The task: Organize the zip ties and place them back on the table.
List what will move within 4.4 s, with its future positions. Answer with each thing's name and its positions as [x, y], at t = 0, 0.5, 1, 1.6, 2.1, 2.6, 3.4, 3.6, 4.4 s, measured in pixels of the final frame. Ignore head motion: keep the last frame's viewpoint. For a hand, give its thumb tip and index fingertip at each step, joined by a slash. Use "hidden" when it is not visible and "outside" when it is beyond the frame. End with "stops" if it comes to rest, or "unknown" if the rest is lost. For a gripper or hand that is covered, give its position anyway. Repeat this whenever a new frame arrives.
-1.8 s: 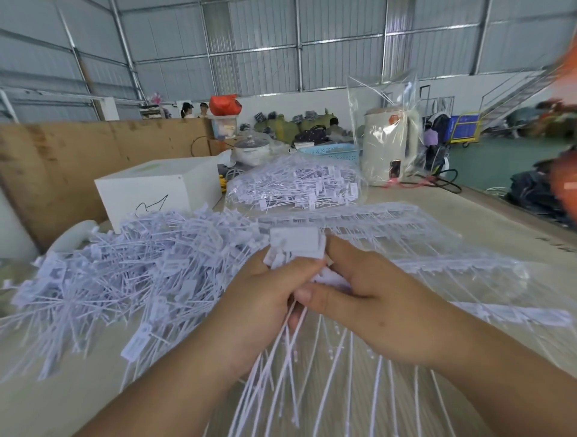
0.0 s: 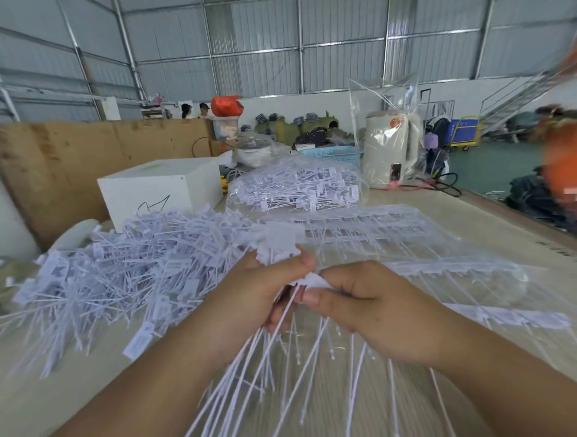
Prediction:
bundle of white tag zip ties: [272, 290] [268, 286] [287, 287] [266, 281] [303, 295] [271, 275] [276, 261] [237, 265] [242, 287]
left hand: [319, 257]/[305, 275] [295, 241]/[293, 278] [332, 276]/[325, 295] [291, 239]/[288, 269] [318, 254]/[335, 283] [304, 244]/[283, 255] [289, 252]/[289, 242] [253, 241]/[245, 235] [263, 264]/[259, 222]
right hand: [304, 291]/[327, 320] [324, 251]/[335, 262] [294, 301]/[291, 273] [338, 231]/[342, 253] [316, 251]/[324, 252] [269, 327]/[270, 284] [261, 325]/[250, 301] [272, 315]/[272, 298] [328, 306]/[319, 299]

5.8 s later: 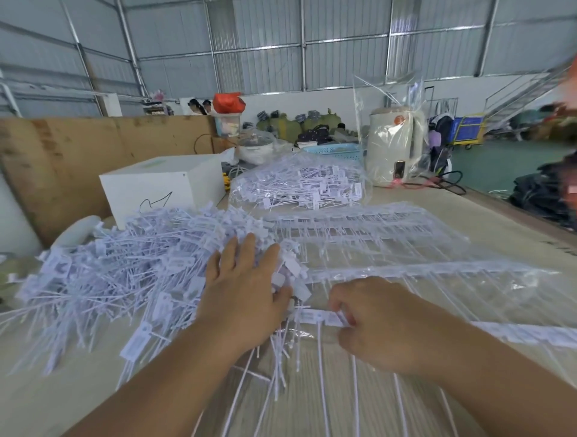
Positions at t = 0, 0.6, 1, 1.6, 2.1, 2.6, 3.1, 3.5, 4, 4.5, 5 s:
set of white tag zip ties: [433, 341] [447, 339] [427, 311] [416, 302] [425, 342] [430, 322] [451, 332] [469, 323] [453, 316] [434, 312] [436, 333]
clear plastic bag of zip tie strips: [402, 252] [402, 252] [402, 252] [402, 252] [402, 252] [398, 250] [413, 255] [430, 263] [426, 262] [428, 255] [424, 262]
strip of white tag zip ties: [413, 277] [413, 277] [413, 277] [413, 277] [413, 277] [418, 271] [417, 278] hidden hidden hidden [451, 286]
left hand: [286, 276]/[274, 234] [310, 295]/[325, 264] [295, 283]/[302, 266] [312, 292]/[308, 247] [287, 303]/[294, 275] [286, 294]/[283, 279] [283, 278]/[279, 269] [265, 279]/[270, 267] [290, 269]/[293, 248] [271, 288]/[289, 249] [335, 309]/[339, 281]
right hand: [333, 320]/[320, 308] [336, 308]/[339, 297] [345, 286]/[352, 275] [352, 267]/[352, 261] [342, 346]/[328, 314] [342, 299]/[335, 268] [382, 313]/[384, 312] [413, 297]/[406, 298] [392, 286]/[402, 301] [367, 289]/[372, 289] [375, 315]/[366, 312]

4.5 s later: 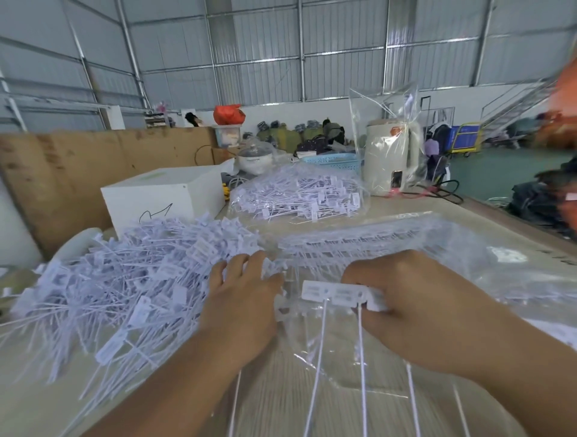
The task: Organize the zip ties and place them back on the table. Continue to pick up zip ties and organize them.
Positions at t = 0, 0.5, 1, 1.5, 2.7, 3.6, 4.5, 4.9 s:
set of white tag zip ties: [428, 324] [432, 345] [419, 345] [408, 324] [396, 315] [397, 332] [386, 335] [379, 332]
left hand: [269, 300]/[287, 261] [332, 321]/[336, 293] [317, 300]/[324, 300] [315, 277]/[323, 299] [263, 244]/[266, 256] [332, 273]/[342, 277] [326, 266]/[356, 281] [325, 285]/[335, 285]
right hand: [362, 301]/[367, 302] [372, 327]/[363, 324] [353, 326]/[314, 296] [335, 300]/[369, 310] [324, 258]/[329, 288] [315, 298]/[335, 296] [321, 280]/[323, 218] [323, 307]/[343, 332]

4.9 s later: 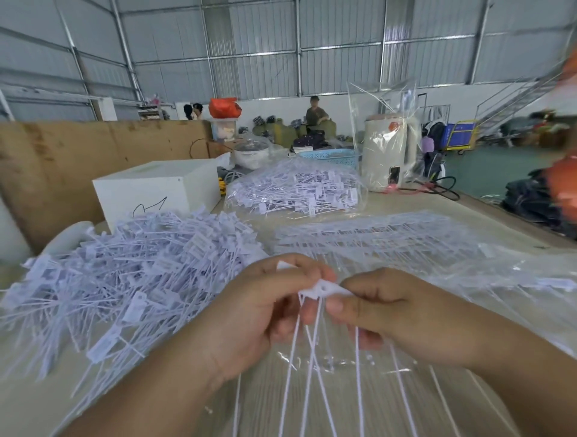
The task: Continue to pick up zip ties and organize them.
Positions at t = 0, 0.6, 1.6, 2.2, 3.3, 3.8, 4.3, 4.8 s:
set of white tag zip ties: [383, 329] [365, 322] [357, 305] [345, 322] [346, 320] [338, 314] [329, 324] [322, 326]
left hand: [327, 280]/[337, 280] [336, 262]/[352, 259] [306, 250]/[316, 242] [336, 282]/[338, 274] [337, 270]/[328, 275] [328, 270]/[320, 260] [334, 284]/[337, 286] [342, 281]/[325, 275]
right hand: [325, 302]/[345, 328] [323, 288]/[311, 248] [348, 240]/[351, 261] [329, 287]/[314, 242] [327, 293]/[371, 313] [314, 293]/[305, 260] [309, 300]/[299, 273] [317, 304]/[343, 334]

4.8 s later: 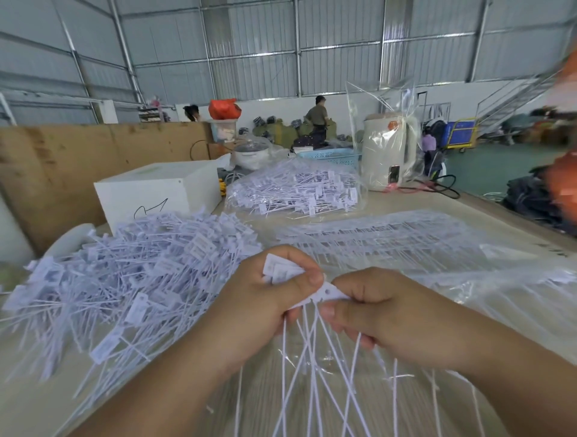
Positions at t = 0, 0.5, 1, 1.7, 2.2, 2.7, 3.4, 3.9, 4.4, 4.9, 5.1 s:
set of white tag zip ties: [320, 324] [318, 304] [321, 330] [310, 303] [333, 320] [331, 331] [308, 301] [310, 313] [318, 315] [301, 303] [300, 306]
left hand: [340, 280]/[323, 274] [298, 246]/[293, 244] [338, 301]/[337, 297] [286, 236]/[279, 235] [345, 287]/[338, 281] [329, 307]/[346, 292] [303, 250]/[294, 231] [316, 267]/[312, 251] [335, 283]/[318, 261] [300, 256]/[289, 239] [312, 265]/[298, 243]
right hand: [316, 303]/[341, 332] [340, 234]/[337, 246] [289, 319]/[289, 241] [363, 207]/[367, 254] [330, 265]/[326, 206] [317, 277]/[315, 223] [321, 261]/[344, 298] [308, 273]/[321, 280] [315, 289]/[317, 289] [328, 268]/[340, 300] [327, 278]/[348, 314]

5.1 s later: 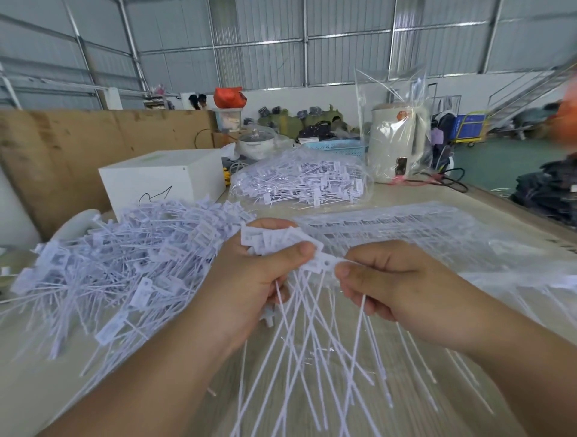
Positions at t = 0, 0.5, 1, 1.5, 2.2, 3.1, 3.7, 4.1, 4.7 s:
set of white tag zip ties: [305, 293] [312, 283] [319, 294] [317, 297] [317, 298] [302, 296] [288, 281] [335, 256] [229, 268]
left hand: [318, 252]/[304, 230] [315, 237]/[299, 221] [334, 262]/[318, 254] [336, 249]/[343, 292] [343, 309]/[354, 286] [332, 282]/[334, 269] [302, 238]/[290, 219] [323, 231]/[275, 182] [228, 236]/[194, 199]
right hand: [333, 266]/[353, 302] [337, 242]/[359, 280] [331, 237]/[348, 269] [327, 240]/[311, 278] [324, 252]/[304, 268] [302, 259]/[299, 261] [277, 352]/[254, 344] [307, 274]/[326, 293] [296, 302]/[303, 308]

